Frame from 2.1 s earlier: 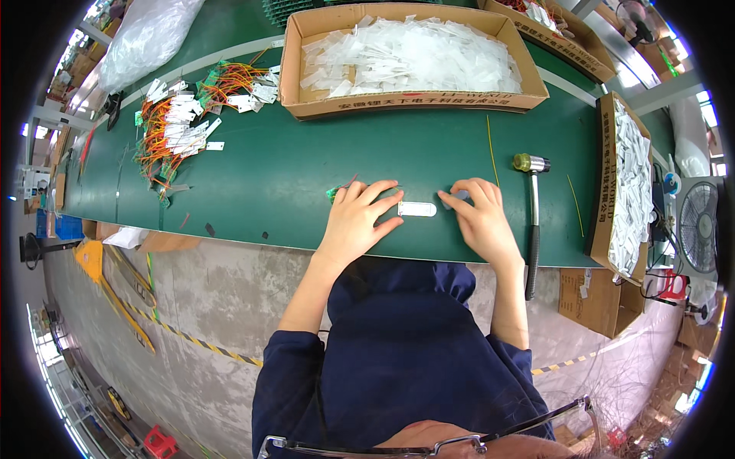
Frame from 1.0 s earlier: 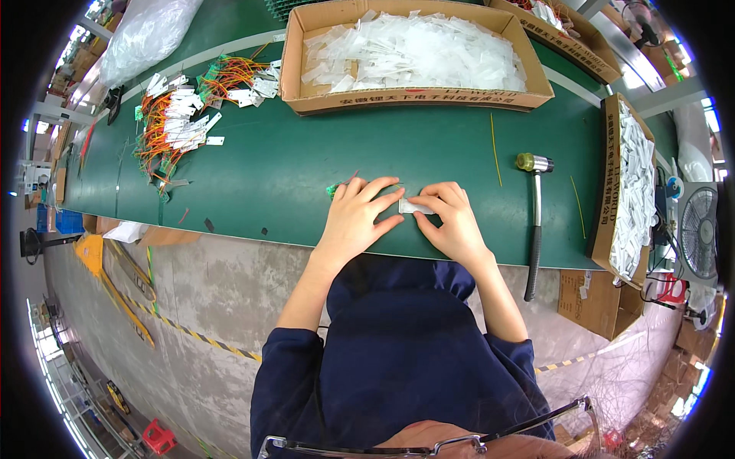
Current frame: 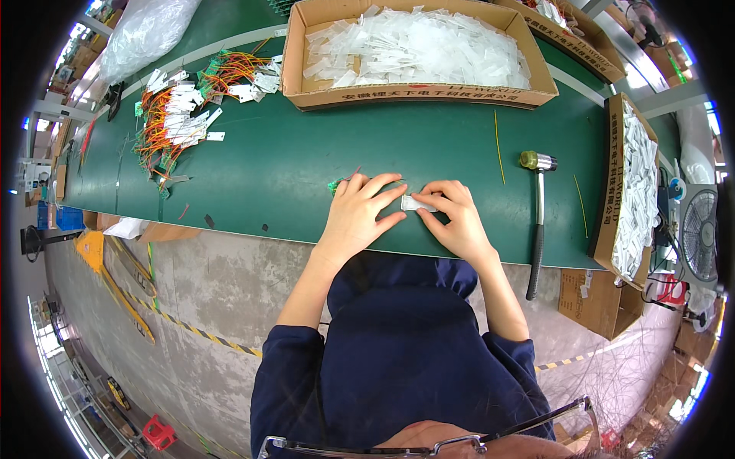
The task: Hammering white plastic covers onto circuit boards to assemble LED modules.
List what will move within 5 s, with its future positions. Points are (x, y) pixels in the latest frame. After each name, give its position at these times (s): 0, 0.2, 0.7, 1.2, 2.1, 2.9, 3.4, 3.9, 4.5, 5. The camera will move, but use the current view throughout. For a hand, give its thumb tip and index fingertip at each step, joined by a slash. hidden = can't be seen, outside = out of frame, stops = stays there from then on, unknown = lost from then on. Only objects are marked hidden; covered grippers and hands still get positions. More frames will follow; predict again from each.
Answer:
soft-faced hammer with black grip: (541, 216) (541, 216) (541, 216) (541, 216) (540, 214) (467, 241) (457, 232) (542, 209) (543, 207) (539, 204)
white LED module with wired green circuit board: (409, 203) (409, 203) (409, 202) (409, 203) (412, 204) (412, 202) (409, 202) (410, 202) (409, 200) (407, 47)
translucent plastic cover: (418, 203) (417, 203) (421, 204) (416, 203) (421, 203) (421, 203) (421, 203) (421, 203) (422, 201) (422, 39)
right hand: (424, 212)/(416, 198) (424, 208)/(419, 197) (422, 208)/(418, 195) (421, 212)/(416, 197) (530, 244)/(547, 235) (487, 280)/(491, 252) (475, 271)/(479, 240) (536, 233)/(541, 223) (537, 227)/(543, 219) (533, 225)/(544, 214)

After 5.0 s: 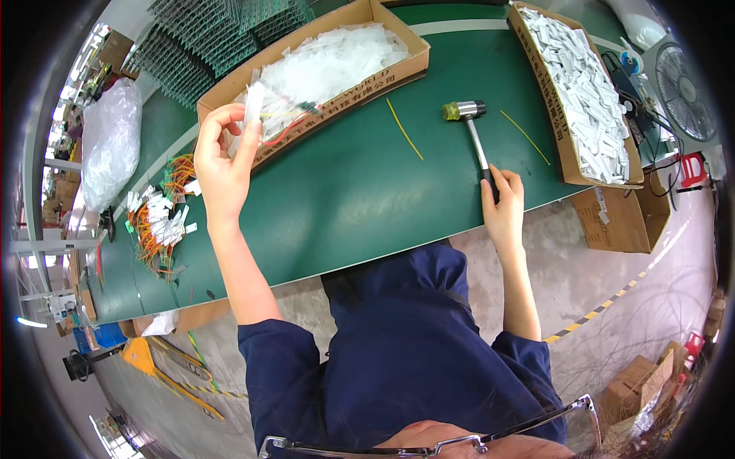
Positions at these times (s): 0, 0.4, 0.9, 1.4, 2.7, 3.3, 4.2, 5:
white LED module with wired green circuit board: (257, 109) (388, 176) outside outside hidden hidden hidden hidden
translucent plastic cover: (255, 100) (403, 169) outside hidden hidden hidden hidden hidden
white plastic housing with rounded end: hidden hidden hidden hidden hidden (416, 163) (405, 187) (405, 187)
left hand: (258, 127)/(242, 118) (389, 192)/(381, 168) (360, 223)/(359, 200) (371, 234)/(371, 215) (349, 212)/(352, 197) (357, 212)/(360, 197) (266, 110)/(263, 102) (183, 176)/(181, 171)
right hand: (484, 182)/(491, 165) (409, 190)/(396, 164) outside outside (583, 100)/(587, 98) (430, 171)/(410, 155) (428, 191)/(423, 179) (497, 187)/(491, 179)

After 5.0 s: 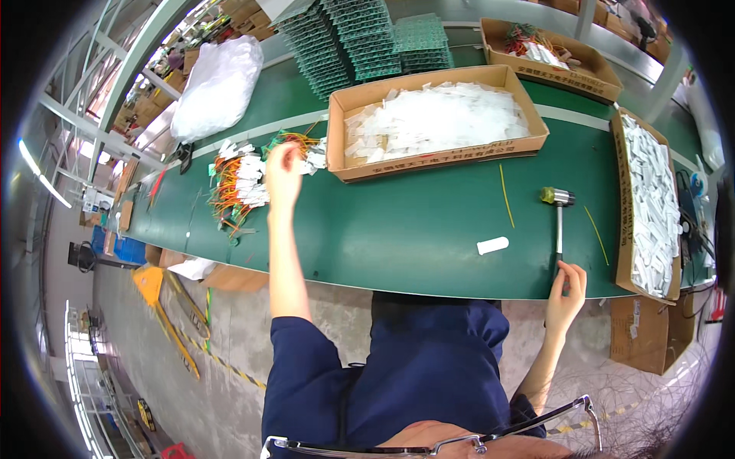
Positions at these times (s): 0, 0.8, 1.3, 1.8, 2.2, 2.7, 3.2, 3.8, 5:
green circuit board with wires and LED strip: hidden hidden (232, 167) (205, 172) (253, 170) (477, 237) (419, 266) stops
left hand: (297, 150)/(296, 146) (284, 209)/(277, 204) (226, 164)/(228, 160) (186, 154)/(187, 148) (217, 139)/(221, 128) (480, 247)/(490, 230) (494, 251)/(493, 238) (483, 257)/(487, 247) (474, 265)/(485, 253)
right hand: (562, 271)/(560, 263) (560, 268)/(558, 260) (560, 268)/(558, 260) (561, 267)/(558, 260) (559, 267)/(557, 260) (555, 272)/(555, 264) (552, 272)/(552, 264) (526, 264)/(527, 249) (499, 259)/(498, 249)

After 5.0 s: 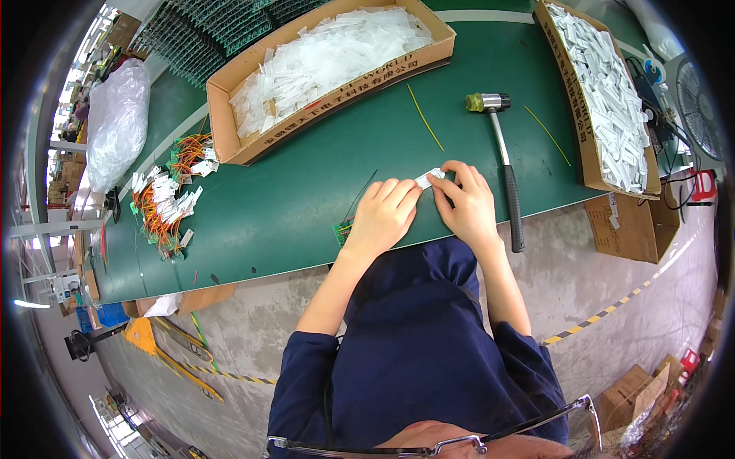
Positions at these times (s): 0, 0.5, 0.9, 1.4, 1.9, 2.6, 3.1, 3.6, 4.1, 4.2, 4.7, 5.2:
white plastic housing with rounded end: (430, 178) (425, 182) (426, 180) (422, 184) (424, 183) (427, 180) (429, 179) (428, 181) (405, 183) stops
green circuit board with wires and LED strip: (346, 229) (340, 227) (341, 226) (337, 226) (336, 226) (339, 225) (344, 225) (349, 223) (329, 232) stops
left hand: (411, 204)/(419, 188) (404, 201)/(408, 188) (405, 199)/(409, 190) (399, 197)/(403, 192) (399, 200)/(406, 192) (409, 201)/(414, 191) (414, 198)/(415, 188) (415, 201)/(414, 190) (393, 201)/(391, 192) stops
right hand: (437, 190)/(433, 179) (433, 191)/(431, 180) (432, 192)/(429, 184) (433, 191)/(430, 184) (435, 197)/(429, 185) (435, 196)/(428, 186) (432, 192)/(429, 184) (389, 39)/(386, 39) (390, 52)/(390, 48) (388, 48)/(389, 46) (375, 23)/(384, 21) (417, 185)/(413, 183)

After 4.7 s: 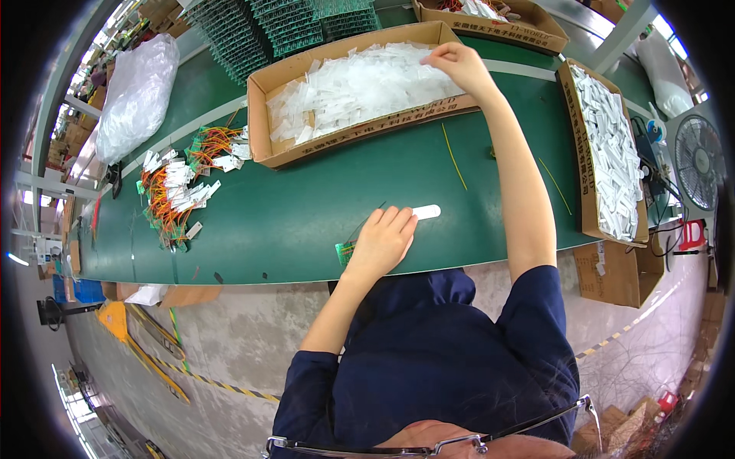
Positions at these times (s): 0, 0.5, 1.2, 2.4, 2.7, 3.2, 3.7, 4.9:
white plastic housing with rounded end: (426, 211) (423, 213) (421, 216) (414, 219) stops
green circuit board with wires and LED strip: (348, 250) (347, 251) (338, 253) (336, 232) (339, 216) (342, 207) (343, 217) (341, 214)
left hand: (409, 230)/(413, 218) (408, 230)/(413, 219) (398, 231)/(405, 221) (392, 220)/(393, 216) (393, 221)/(395, 213) (394, 232)/(398, 214) stops
right hand: (424, 61)/(432, 61) (438, 217)/(433, 215) (431, 214)/(429, 204) (418, 226)/(417, 214) stops

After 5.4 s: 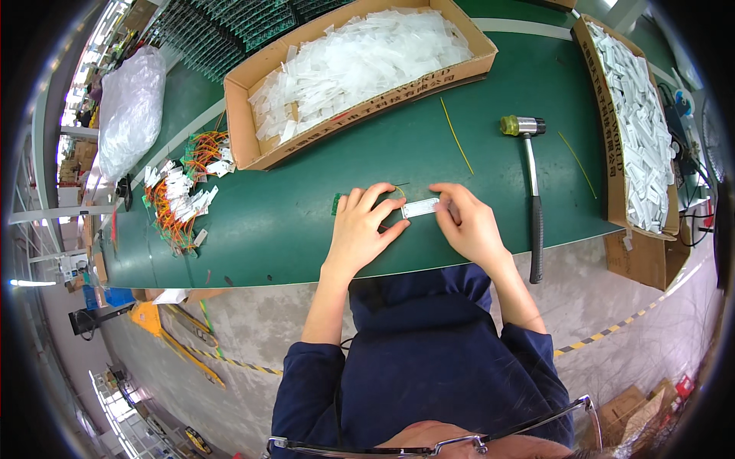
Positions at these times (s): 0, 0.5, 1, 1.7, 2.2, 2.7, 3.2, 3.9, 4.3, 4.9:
soft-faced hammer with black grip: (535, 190) (535, 190) (535, 190) (535, 190) (535, 190) (535, 190) (540, 189) (474, 246) (481, 235) (557, 201)
translucent plastic cover: (442, 199) (430, 205) (418, 207) (420, 207) stops
right hand: (437, 211)/(433, 194) (447, 211)/(436, 200) (428, 217)/(418, 206) (428, 215)/(417, 207) (428, 215)/(418, 205) (554, 217)/(569, 207) (536, 217)/(544, 201) (502, 280)/(505, 249) (507, 270)/(511, 239) (554, 224)/(565, 213)

